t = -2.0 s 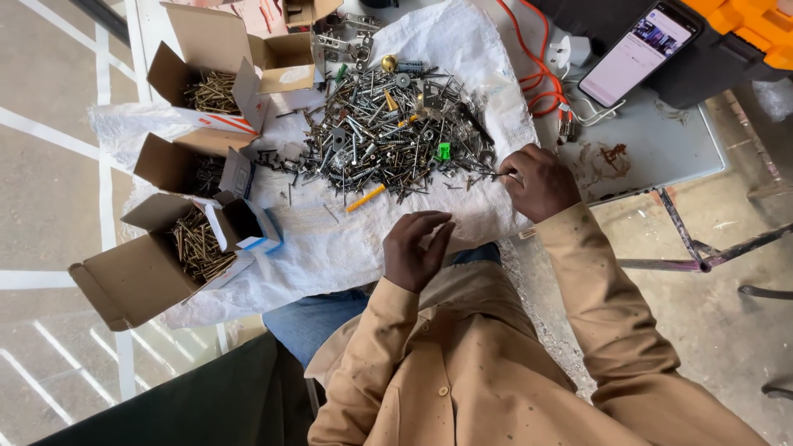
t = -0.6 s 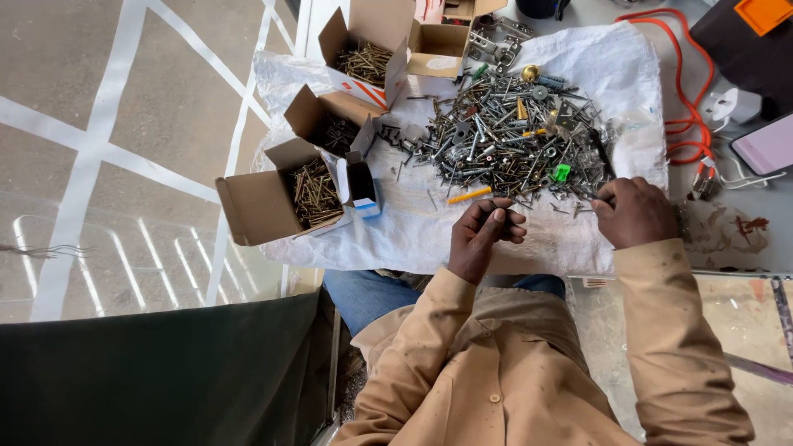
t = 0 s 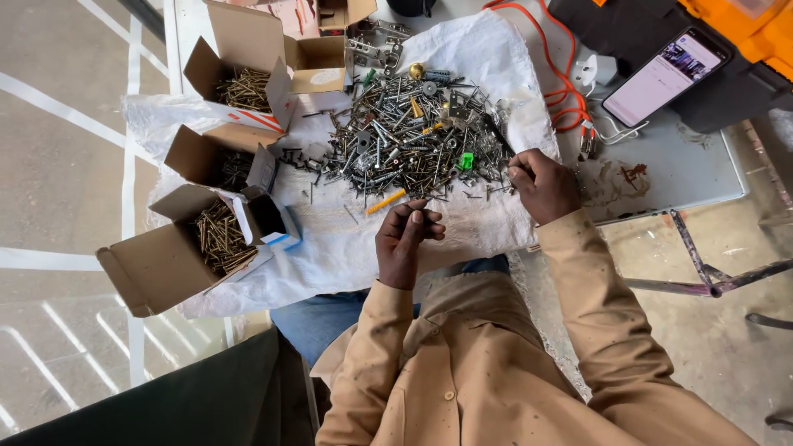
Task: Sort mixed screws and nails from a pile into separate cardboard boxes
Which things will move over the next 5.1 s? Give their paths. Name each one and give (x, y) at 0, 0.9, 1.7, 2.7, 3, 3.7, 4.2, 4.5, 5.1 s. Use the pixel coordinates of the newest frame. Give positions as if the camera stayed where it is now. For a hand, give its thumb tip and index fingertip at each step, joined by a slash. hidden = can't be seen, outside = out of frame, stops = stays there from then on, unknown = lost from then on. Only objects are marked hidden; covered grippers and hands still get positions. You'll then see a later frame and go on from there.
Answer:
pink paint-stained plastic container: (290, 15) (290, 15) (290, 15) (290, 15) (290, 15) (290, 15) (290, 15) outside outside
few thin dark nails: (428, 217) (423, 212) (407, 211) (421, 210) (424, 212) (420, 213) (353, 60) outside hidden
left hand: (416, 214)/(423, 204) (421, 210)/(424, 203) (410, 214)/(408, 218) (413, 214)/(409, 217) (418, 215)/(418, 212) (416, 214)/(412, 218) (402, 216)/(392, 241) (401, 216)/(388, 245) (405, 210)/(391, 235)
right hand: (512, 170)/(512, 164) (430, 217)/(427, 210) (436, 155)/(444, 158) (427, 210)/(425, 214) (434, 218)/(432, 219) (429, 219)/(421, 216) (356, 63)/(363, 74) outside outside

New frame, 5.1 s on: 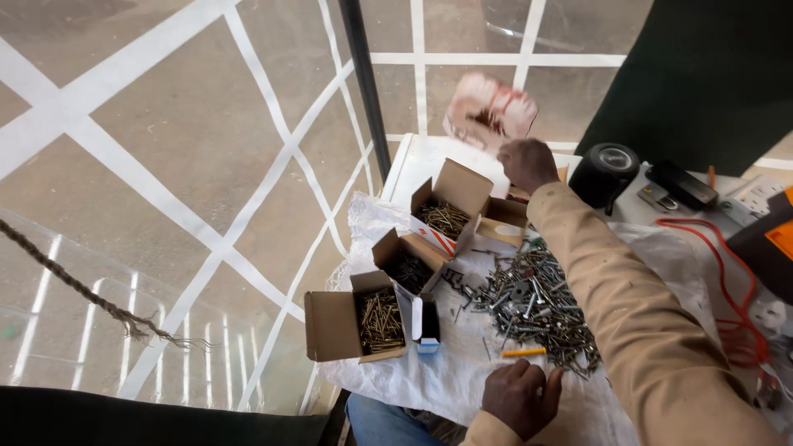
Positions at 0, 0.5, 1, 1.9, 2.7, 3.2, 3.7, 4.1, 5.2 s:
pink paint-stained plastic container: (489, 111) (693, 290) outside outside stops
left hand: (562, 371)/(539, 388) (566, 383)/(549, 394) (575, 380)/(552, 393) (574, 379)/(552, 391) (583, 380)/(558, 394) (596, 379)/(564, 391) (589, 389)/(567, 400) (562, 361)/(559, 378) (575, 370)/(576, 363)
right hand: (505, 155)/(515, 166) (720, 368)/(732, 366) outside outside outside outside outside (586, 365)/(590, 364) (614, 371)/(609, 375)

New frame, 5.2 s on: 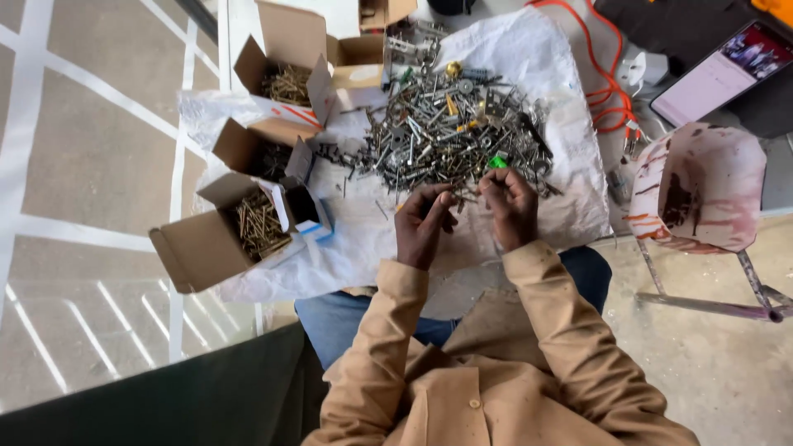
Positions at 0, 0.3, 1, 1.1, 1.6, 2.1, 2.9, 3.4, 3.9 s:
handful of small dark nails: hidden hidden hidden hidden hidden (443, 191) (410, 205) (374, 215) (391, 217)
left hand: (446, 193)/(448, 186) (413, 187)/(427, 179) (374, 196)/(410, 173) (371, 198)/(410, 174) (365, 198)/(413, 176) (376, 193)/(420, 176) (411, 207)/(410, 182) (375, 218)/(368, 192) (390, 219)/(392, 206)
right hand: (483, 179)/(481, 185) (439, 187)/(438, 186) (450, 197)/(450, 196) (453, 195)/(451, 190) (473, 181)/(469, 172) (449, 189)/(448, 183) (459, 186)/(459, 179) (449, 201)/(445, 196) (459, 183)/(456, 180)

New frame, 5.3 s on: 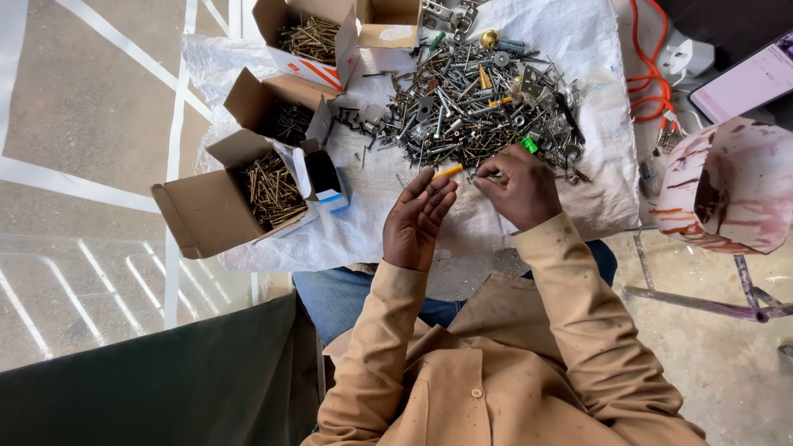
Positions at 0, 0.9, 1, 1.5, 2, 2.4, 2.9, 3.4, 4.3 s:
left hand: (427, 196)/(431, 172) (407, 193)/(428, 171) (406, 193)/(428, 170) (411, 191)/(430, 171) (411, 193)/(430, 171) (413, 191)/(431, 173) (415, 191)/(433, 172) (419, 192)/(434, 172) (400, 188)/(431, 174)
right hand: (482, 182)/(482, 172) (494, 156)/(492, 153) (497, 158)/(497, 151) (470, 180)/(471, 174) (478, 166)/(479, 164) (445, 176)/(443, 178) (480, 169)/(481, 163) (472, 163)/(474, 158) (444, 178)/(441, 178)

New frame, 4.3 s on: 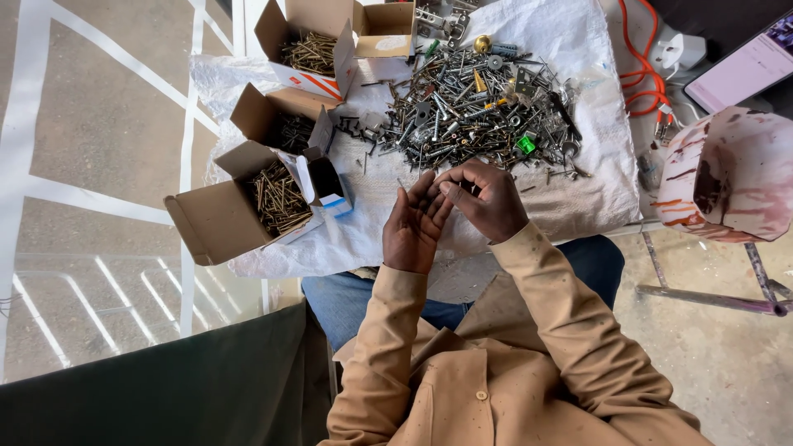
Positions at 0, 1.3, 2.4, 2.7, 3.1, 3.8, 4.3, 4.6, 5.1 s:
handful of small dark nails: (423, 207) (410, 229) (416, 218) (418, 220) stops
left hand: (400, 191)/(430, 176) (388, 212)/(402, 201) (389, 197)/(416, 170) (391, 197)/(417, 170) (392, 199)/(419, 172) (422, 205)/(420, 171) (424, 207)/(421, 170) (418, 207)/(424, 170) (396, 195)/(427, 171)
right hand: (442, 178)/(439, 178) (475, 187)/(473, 177) (471, 189)/(470, 183) (435, 216)/(439, 205) (440, 209)/(443, 206) (493, 193)/(498, 185) (487, 185)/(490, 180) (483, 178)/(481, 176) (490, 179)/(489, 172)

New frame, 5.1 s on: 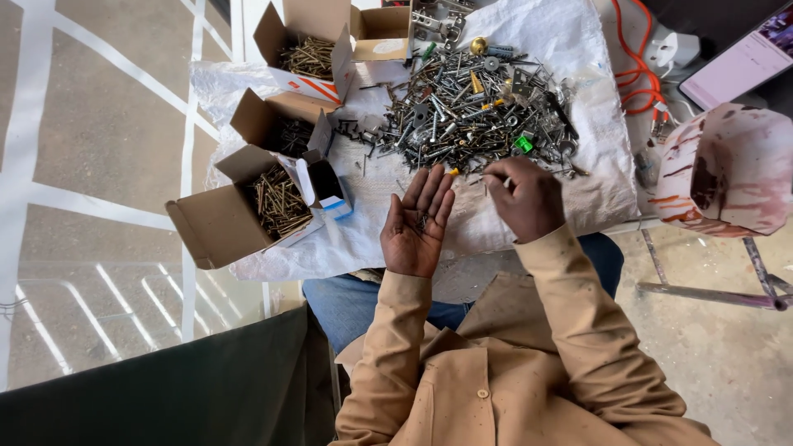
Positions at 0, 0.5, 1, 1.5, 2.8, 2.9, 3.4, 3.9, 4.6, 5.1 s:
right hand: (487, 177)/(486, 170) (485, 196)/(483, 187) (490, 190)/(489, 182) (485, 197)/(486, 189) (471, 178)/(467, 172) (445, 192)/(435, 189) (485, 178)/(482, 168) (476, 185)/(478, 179) (474, 183)/(472, 171) (464, 170)/(468, 162)

